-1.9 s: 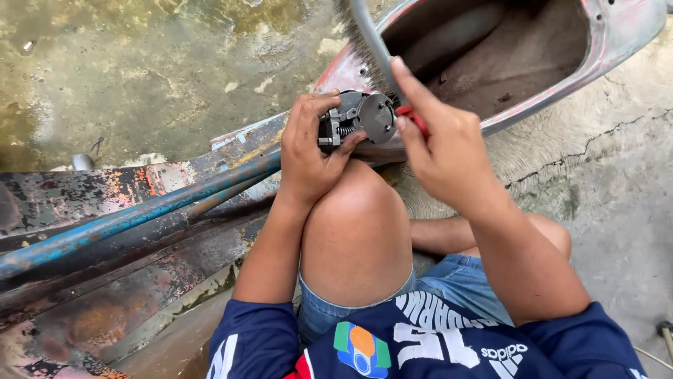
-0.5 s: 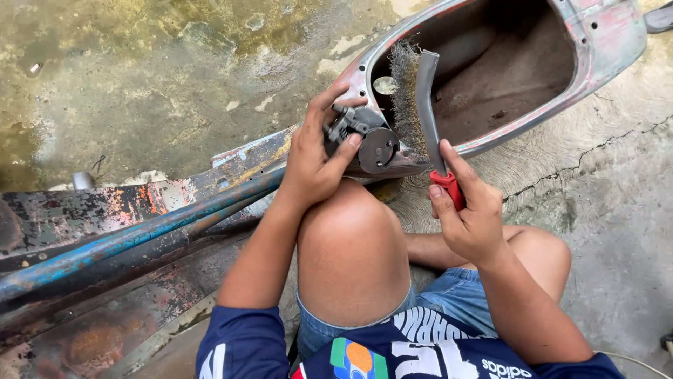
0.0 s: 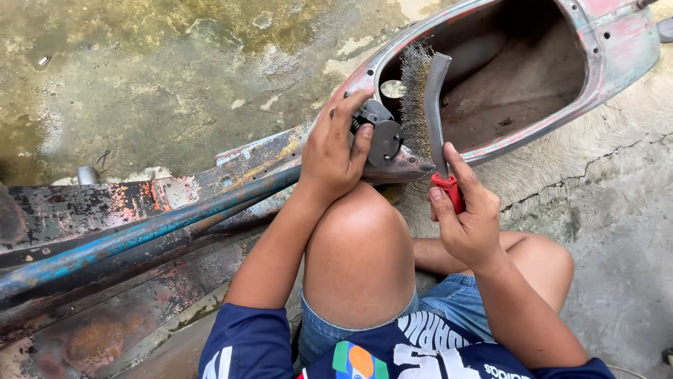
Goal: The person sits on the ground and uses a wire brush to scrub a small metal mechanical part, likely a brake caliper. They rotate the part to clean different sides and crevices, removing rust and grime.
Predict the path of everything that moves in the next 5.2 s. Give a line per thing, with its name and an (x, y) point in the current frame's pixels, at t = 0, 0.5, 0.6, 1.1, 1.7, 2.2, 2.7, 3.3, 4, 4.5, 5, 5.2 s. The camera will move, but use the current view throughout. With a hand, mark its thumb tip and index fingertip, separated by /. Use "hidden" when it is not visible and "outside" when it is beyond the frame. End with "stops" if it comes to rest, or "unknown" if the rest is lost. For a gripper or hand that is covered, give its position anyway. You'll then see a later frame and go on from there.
wire brush with red handle: (431, 120) (431, 117) (428, 113) (412, 102) (402, 140) (399, 111) (396, 138) (396, 127) (394, 124) (401, 121) (401, 127) (401, 118)
small metal mechanism with disc and spring: (375, 133) (364, 119) (360, 120) (363, 129) (357, 123) (357, 119) (359, 124) (354, 116) stops
left hand: (368, 127)/(372, 92) (364, 125)/(344, 84) (368, 129)/(335, 79) (380, 141)/(364, 96) (370, 131)/(351, 92) (370, 131)/(350, 94) (371, 130)/(348, 93) stops
right hand: (439, 189)/(448, 150) (432, 185)/(447, 145) (430, 181)/(444, 141) (416, 165)/(426, 125) (420, 194)/(416, 163) (422, 175)/(415, 140) (431, 201)/(419, 168) (428, 200)/(415, 165) (427, 193)/(405, 157) (432, 190)/(412, 154) (436, 194)/(419, 158) (434, 189)/(418, 154)

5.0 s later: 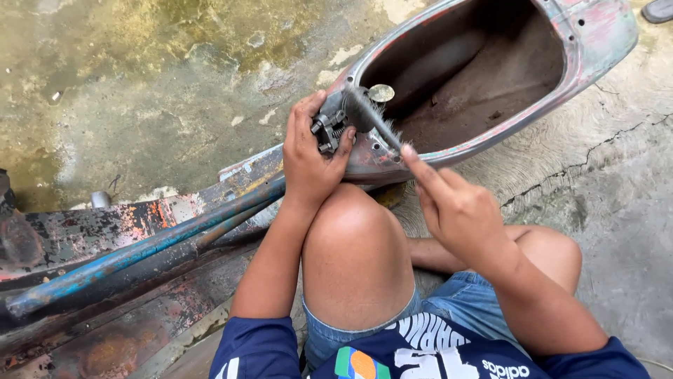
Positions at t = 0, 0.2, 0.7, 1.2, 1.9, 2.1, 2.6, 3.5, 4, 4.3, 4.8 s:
wire brush with red handle: (381, 126) (380, 118) (374, 134) (379, 129) (398, 150) (390, 139) (397, 149) (387, 132) stops
right hand: (420, 188)/(400, 155) (418, 184)/(399, 151) (419, 191)/(400, 158) (424, 190)/(403, 158) (436, 206)/(419, 176) (429, 198)/(414, 168) (435, 203)/(421, 173) (421, 190)/(409, 153) (413, 188)/(402, 153) stops

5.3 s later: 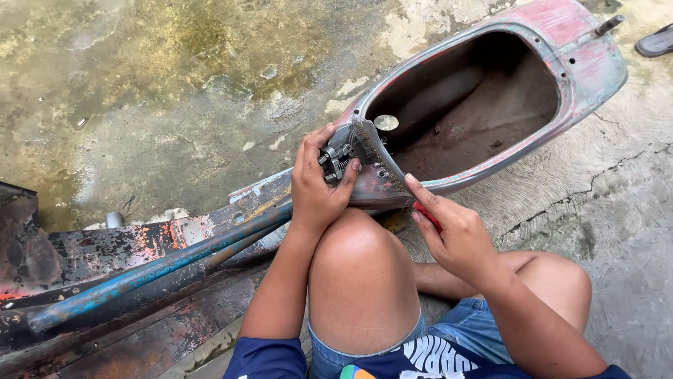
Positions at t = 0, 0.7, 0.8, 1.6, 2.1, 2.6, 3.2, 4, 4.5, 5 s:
wire brush with red handle: (386, 158) (391, 171) (387, 160) (394, 172) (421, 180) (394, 167) (399, 174) (408, 173) (409, 180) (403, 179)
right hand: (414, 213)/(403, 178) (423, 227)/(411, 194) (420, 215)/(408, 182) (422, 226)/(411, 194) (442, 235)/(435, 203) (422, 221)/(414, 191) (434, 228)/(423, 198) (441, 227)/(429, 196) (440, 232)/(428, 201) (432, 233)/(420, 201)

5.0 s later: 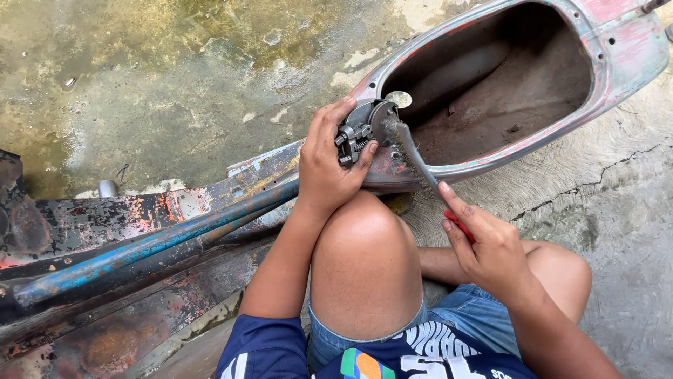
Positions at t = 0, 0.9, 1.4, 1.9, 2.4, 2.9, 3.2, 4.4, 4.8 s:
wire brush with red handle: (417, 162) (411, 156) (417, 166) (419, 166) (416, 161) (416, 170) (425, 162) (394, 112) (433, 118)
right hand: (444, 221)/(435, 187) (447, 220)/(438, 186) (451, 228)/(441, 197) (450, 227)/(440, 196) (443, 222)/(435, 189) (447, 228)/(438, 194) (448, 223)/(443, 187) (418, 173)/(412, 136) (439, 188)/(449, 140)

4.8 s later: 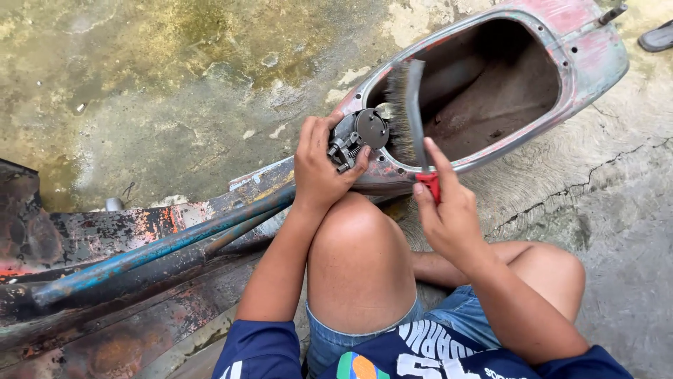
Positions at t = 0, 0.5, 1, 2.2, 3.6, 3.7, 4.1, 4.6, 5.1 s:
wire brush with red handle: (412, 122) (382, 105) (382, 107) (435, 135) (409, 201) (430, 165) (435, 163) (419, 199) (417, 201)
small metal mechanism with disc and spring: (356, 137) (354, 141) (354, 140) (374, 169) (377, 185) (395, 187) (402, 200) (392, 196) (387, 186)
left hand: (366, 147)/(342, 115) (367, 148)/(342, 117) (367, 150)/(343, 118) (351, 157)/(359, 121) (346, 159)/(376, 151) (363, 160)/(388, 157) (369, 163)/(395, 164) (364, 161)/(398, 162) (360, 158)/(392, 150)
right hand: (422, 186)/(428, 140) (397, 165)/(397, 124) (398, 164)/(398, 127) (433, 220)/(436, 201) (428, 258)/(434, 244) (436, 248)/(443, 232) (444, 241)/(445, 227) (437, 259)/(442, 245) (444, 257)/(448, 240)

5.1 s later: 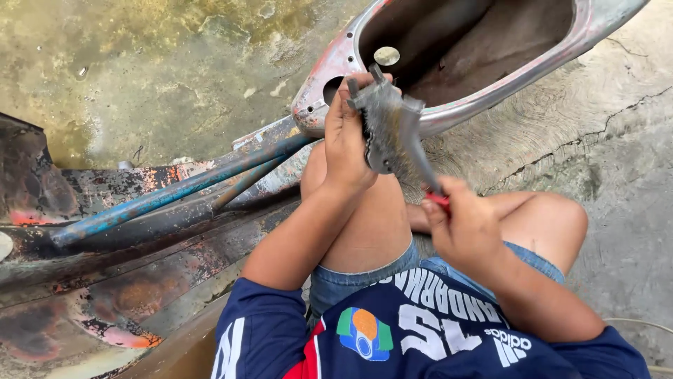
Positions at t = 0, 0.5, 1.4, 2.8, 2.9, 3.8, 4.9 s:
wire brush with red handle: (408, 139) (428, 101) (432, 100) (427, 170) (443, 169) (484, 157) (441, 124)
small metal mechanism with disc and spring: (374, 122) (396, 131) (402, 134) (372, 118) (370, 115) (368, 114) (382, 107)
left hand: (345, 92)/(379, 82) (364, 94)/(388, 86) (375, 91)/(399, 98) (337, 88)/(369, 87) (331, 86)/(362, 82) (323, 98)/(353, 74) (376, 112)/(376, 80)
right hand: (434, 194)/(439, 178) (435, 174)/(443, 154) (437, 181)/(445, 165) (436, 211)/(442, 192) (449, 209)/(453, 193) (473, 201)/(478, 189) (436, 194)/(437, 178)

